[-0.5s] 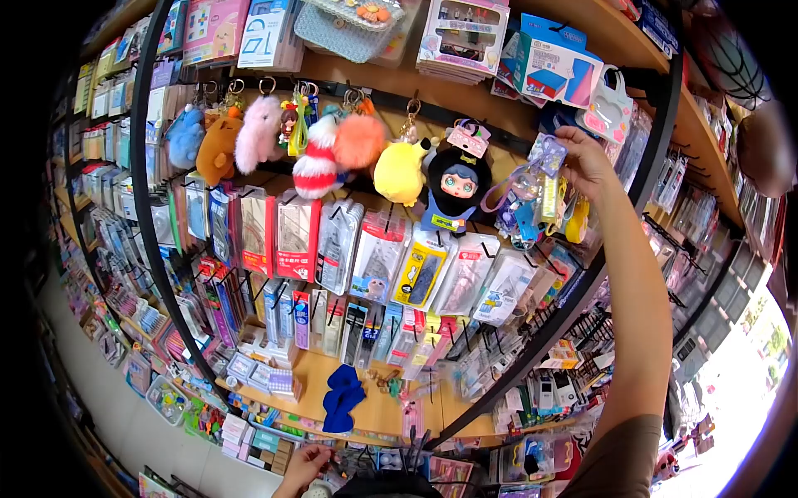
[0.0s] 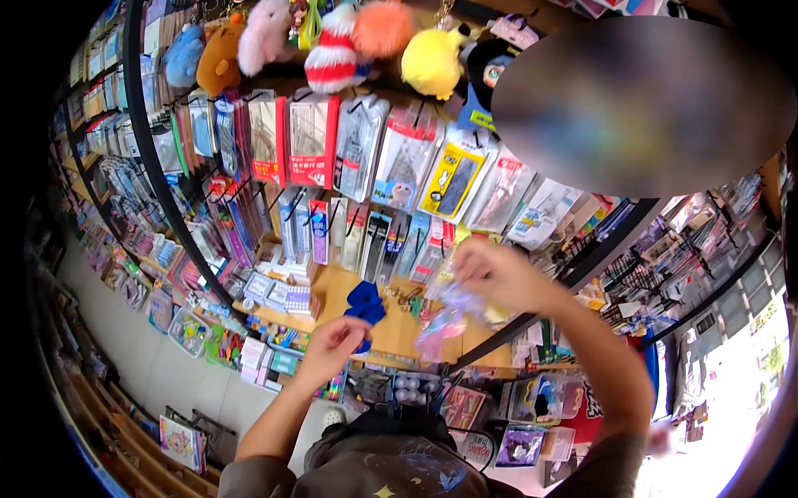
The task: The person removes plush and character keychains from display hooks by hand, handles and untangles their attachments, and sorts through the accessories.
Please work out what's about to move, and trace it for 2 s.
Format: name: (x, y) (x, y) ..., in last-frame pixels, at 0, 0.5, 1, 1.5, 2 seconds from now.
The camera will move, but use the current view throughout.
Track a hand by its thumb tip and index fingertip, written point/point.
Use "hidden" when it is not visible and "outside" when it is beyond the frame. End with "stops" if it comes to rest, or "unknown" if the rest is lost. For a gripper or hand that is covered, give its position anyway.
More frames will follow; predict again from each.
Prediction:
purple packaged character keychain: (451, 311) (359, 360) (346, 354) (353, 344) (356, 342)
left hand: (362, 335)/(369, 329) (353, 348)/(352, 341) (339, 350)/(337, 339) (345, 332)/(343, 327) (349, 330)/(347, 327)
right hand: (465, 290)/(461, 272) (356, 346)/(356, 333) (344, 344)/(345, 333) (358, 331)/(361, 325) (362, 330)/(358, 327)

